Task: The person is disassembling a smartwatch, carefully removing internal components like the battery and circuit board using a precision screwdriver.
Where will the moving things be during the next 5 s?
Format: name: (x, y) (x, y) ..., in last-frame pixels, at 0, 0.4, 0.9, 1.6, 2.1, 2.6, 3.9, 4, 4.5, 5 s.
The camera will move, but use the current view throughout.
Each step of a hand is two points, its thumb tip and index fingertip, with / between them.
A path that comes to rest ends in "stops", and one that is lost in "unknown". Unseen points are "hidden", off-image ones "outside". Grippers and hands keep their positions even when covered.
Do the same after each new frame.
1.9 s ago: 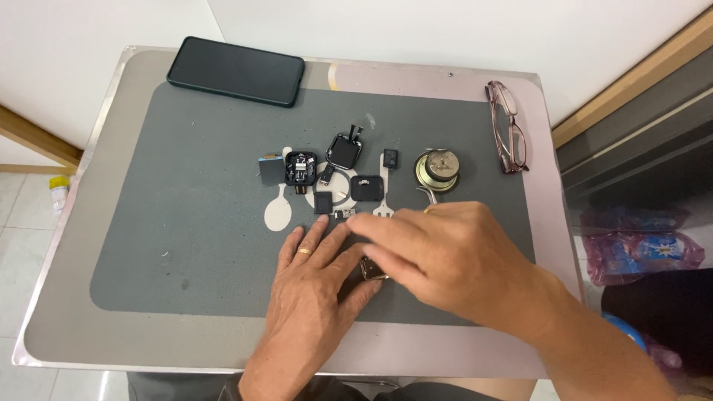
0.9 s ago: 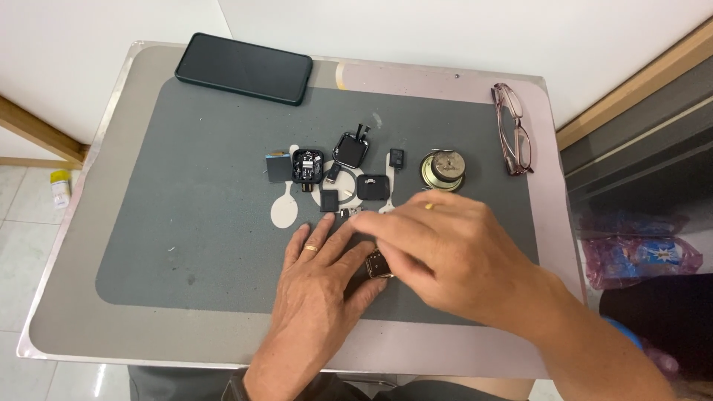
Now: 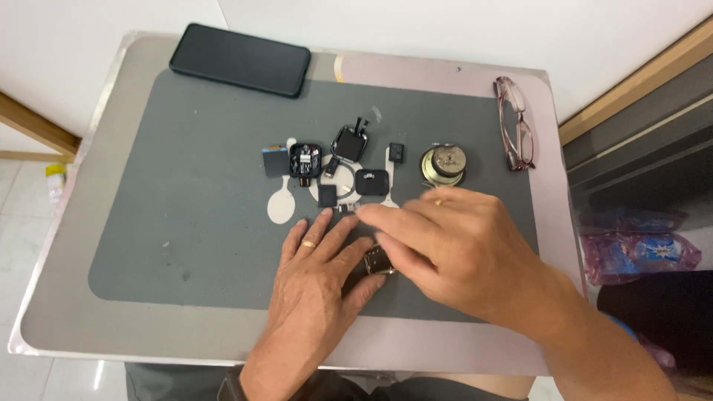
right hand: (383, 227)/(366, 218) (375, 229)/(367, 217) (379, 232)/(363, 219) (389, 234)/(347, 231) (409, 231)/(358, 225) (398, 225)/(353, 224) (375, 235)/(367, 221) (379, 235)/(365, 216) (381, 235)/(367, 210) (396, 235)/(397, 239)

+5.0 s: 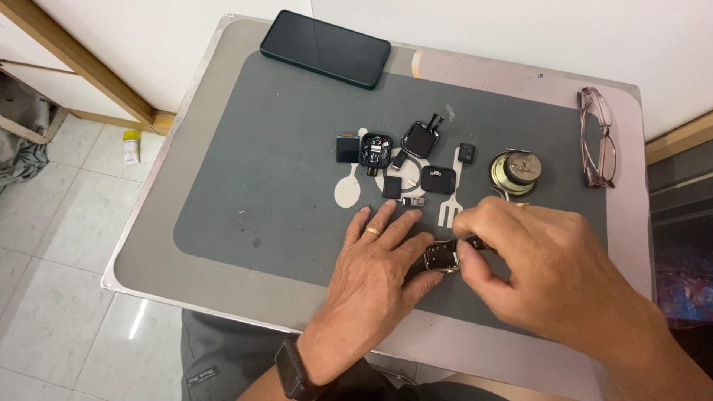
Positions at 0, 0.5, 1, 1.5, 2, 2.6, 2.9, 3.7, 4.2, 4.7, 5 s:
right hand: (469, 235)/(472, 239) (454, 223)/(452, 216) (457, 224)/(459, 226) (450, 224)/(435, 211) (452, 228)/(433, 210) (457, 226)/(443, 201) (466, 244)/(426, 223) (462, 236)/(435, 209) (473, 228)/(446, 204) (443, 242)/(429, 219) (467, 245)/(427, 226)

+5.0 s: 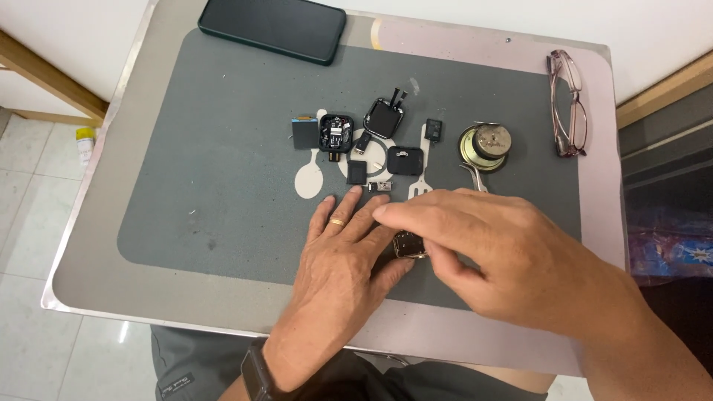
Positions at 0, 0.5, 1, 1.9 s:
right hand: (432, 231)/(384, 216) (414, 216)/(393, 201) (421, 213)/(396, 197) (420, 219)/(397, 200)

